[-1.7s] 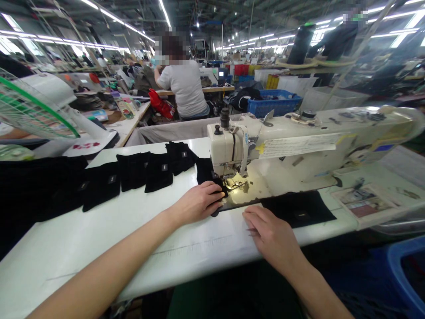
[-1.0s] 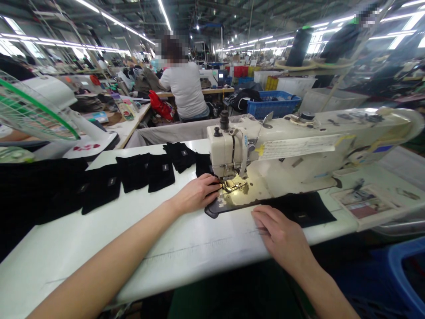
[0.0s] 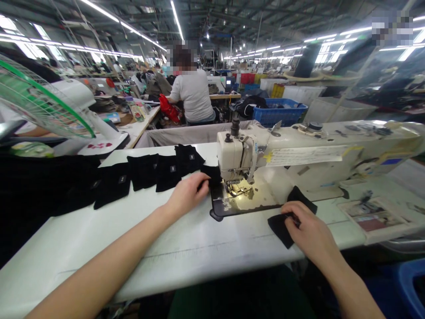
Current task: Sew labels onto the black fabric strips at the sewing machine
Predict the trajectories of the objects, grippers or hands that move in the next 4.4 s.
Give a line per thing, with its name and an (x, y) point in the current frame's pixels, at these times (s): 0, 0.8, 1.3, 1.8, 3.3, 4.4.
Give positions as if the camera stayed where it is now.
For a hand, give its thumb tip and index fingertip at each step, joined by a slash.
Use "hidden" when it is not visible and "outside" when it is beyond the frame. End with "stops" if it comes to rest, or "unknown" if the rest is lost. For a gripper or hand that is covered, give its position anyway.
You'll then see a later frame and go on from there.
black fabric strip with label: (208, 174) (204, 165) stops
black fabric strip with label: (292, 215) (235, 226) (224, 230) (223, 229) (224, 228) (223, 217)
small metal thread snips: (294, 221) (240, 302) (264, 261) (257, 265) (253, 278) (255, 284)
left hand: (205, 180)/(209, 180) (237, 207)/(233, 215) (222, 195)/(223, 187) (225, 192)/(228, 192) (227, 197)/(229, 193) (236, 268)/(241, 263)
right hand: (290, 217)/(283, 214) (246, 274)/(228, 274) (246, 248)/(240, 240) (243, 258)/(237, 253) (257, 261)/(239, 257) (255, 263)/(237, 253)

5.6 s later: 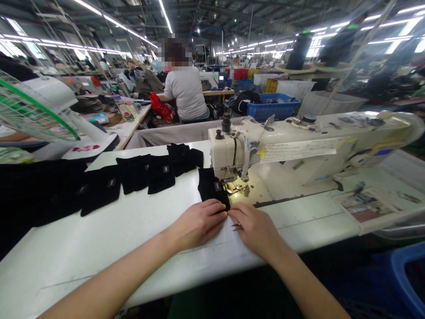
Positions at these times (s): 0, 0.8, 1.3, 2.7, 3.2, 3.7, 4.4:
black fabric strip with label: (191, 159) (191, 159) (191, 159) (191, 159) (191, 159) (143, 216) (141, 231)
black fabric strip with label: (213, 189) (209, 178) (207, 173) (177, 237) (166, 179) (160, 259) (183, 220)
black fabric strip with label: (178, 158) (178, 158) (178, 158) (178, 158) (178, 158) (188, 185) (190, 192)
small metal thread snips: (237, 227) (236, 221) (238, 224) hidden hidden hidden (195, 253)
left hand: (224, 223)/(231, 218) (220, 199)/(224, 196) (219, 196)/(225, 193) (170, 287)/(179, 278) (177, 201)/(181, 200) outside outside
right hand: (237, 219)/(227, 216) (240, 214)/(228, 211) (241, 218)/(229, 211) (178, 216)/(182, 210) (170, 169)/(177, 163) (179, 214)/(180, 210) (197, 251)/(191, 251)

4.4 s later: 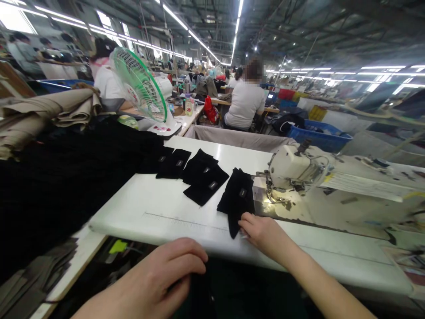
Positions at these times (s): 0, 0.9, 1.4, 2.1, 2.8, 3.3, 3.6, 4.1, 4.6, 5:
black fabric strip with label: (237, 195) (230, 200) (241, 192) (247, 200) (248, 201) (251, 202) (252, 200) (250, 202) (250, 201) (242, 204)
black fabric strip with label: (236, 204) (225, 204) (239, 194) (239, 199) (241, 202) (242, 202) (244, 201) (242, 204) (245, 203) (239, 206)
black fabric strip with label: (239, 185) (238, 185) (239, 186) (242, 195) (243, 198) (245, 199) (247, 197) (245, 199) (246, 198) (239, 202)
left hand: (180, 276)/(206, 281) (198, 197)/(213, 200) (234, 206)/(231, 207) (237, 207)/(242, 192) (227, 207)/(223, 203) (229, 210)/(229, 203) (226, 210)/(232, 201) (232, 214)/(233, 197) (235, 215)/(231, 207) (227, 217)/(224, 199)
right hand: (246, 231)/(240, 230) (241, 194)/(243, 198) (233, 169)/(237, 168) (249, 171)/(249, 172) (243, 179)/(245, 178) (242, 181)/(243, 180) (243, 182)/(240, 179) (246, 177)/(245, 176) (235, 180)/(237, 177) (240, 184)/(236, 176)

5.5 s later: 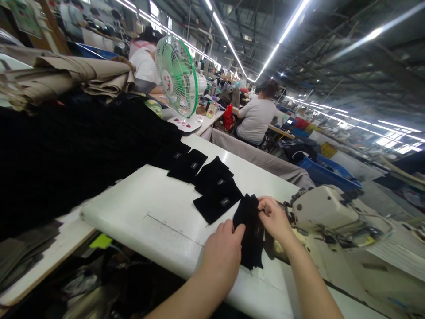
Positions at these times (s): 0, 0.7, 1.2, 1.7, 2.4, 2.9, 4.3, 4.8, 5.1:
black fabric strip with label: (250, 230) (251, 232) (249, 232) (250, 235) (224, 202) (224, 183) (191, 168) (171, 164) (178, 179)
black fabric strip with label: (251, 234) (252, 235) (250, 235) (251, 238) (225, 205) (225, 186) (192, 169) (172, 166) (179, 180)
black fabric strip with label: (249, 227) (250, 229) (248, 229) (249, 233) (223, 201) (224, 182) (191, 167) (171, 164) (178, 179)
black fabric strip with label: (218, 201) (218, 201) (218, 201) (218, 201) (219, 200) (222, 183) (191, 168) (171, 164) (178, 179)
black fabric strip with label: (213, 176) (213, 176) (213, 176) (213, 176) (213, 176) (215, 171) (190, 168) (173, 164) (181, 179)
black fabric strip with label: (187, 166) (187, 166) (187, 166) (187, 166) (187, 166) (187, 166) (181, 166) (169, 164) (178, 179)
black fabric strip with label: (169, 156) (169, 156) (169, 156) (169, 156) (169, 156) (169, 156) (169, 156) (165, 162) (177, 179)
left hand: (234, 246)/(243, 230) (233, 245)/(243, 227) (232, 246)/(243, 227) (232, 247)/(244, 227) (205, 202)/(203, 192) (206, 191)/(204, 183) (175, 176)/(170, 172) (162, 176)/(151, 169) (160, 196)/(155, 175)
right hand: (262, 213)/(260, 211) (254, 212)/(251, 207) (252, 211)/(252, 210) (253, 214)/(251, 211) (233, 188)/(237, 191) (228, 171)/(230, 172) (188, 151)/(190, 151) (161, 144)/(165, 146) unknown

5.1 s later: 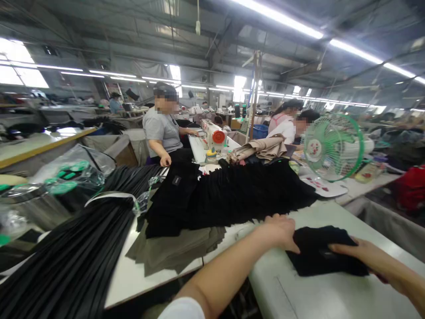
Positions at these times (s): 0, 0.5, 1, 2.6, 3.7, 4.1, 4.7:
black fabric strip with label: (325, 251) (336, 298) (232, 213) hidden hidden hidden hidden
black fabric strip with label: (327, 253) (339, 305) (233, 216) hidden hidden hidden hidden
black fabric strip with label: (325, 251) (336, 298) (232, 213) hidden hidden hidden hidden
black fabric strip with label: (325, 251) (334, 296) (232, 211) hidden hidden hidden hidden
black fabric strip with label: (325, 250) (330, 288) (234, 205) hidden hidden hidden hidden
black fabric strip with label: (324, 250) (332, 294) (230, 210) hidden hidden hidden hidden
black fabric strip with label: (323, 249) (333, 295) (227, 213) hidden hidden hidden hidden
left hand: (300, 256)/(295, 227) (333, 294)/(320, 276) (234, 192)/(234, 190) unknown

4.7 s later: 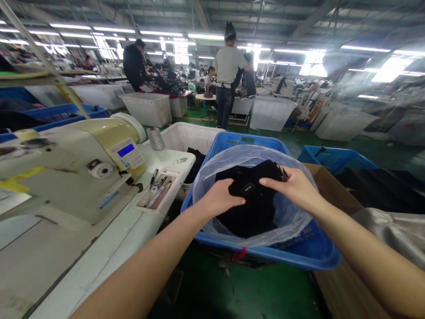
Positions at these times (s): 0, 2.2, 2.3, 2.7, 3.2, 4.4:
bundle of black fabric pieces: (251, 191) (240, 190) (240, 191) (239, 189) (246, 177) outside
left hand: (244, 202)/(242, 192) (230, 209)/(227, 191) (229, 209)/(226, 191) (224, 203)/(227, 191) (219, 194)/(219, 186) outside
right hand: (261, 180)/(264, 178) (231, 187)/(235, 179) (231, 186)/(233, 179) (233, 183)/(232, 177) (249, 159)/(245, 161) outside/(52, 318)

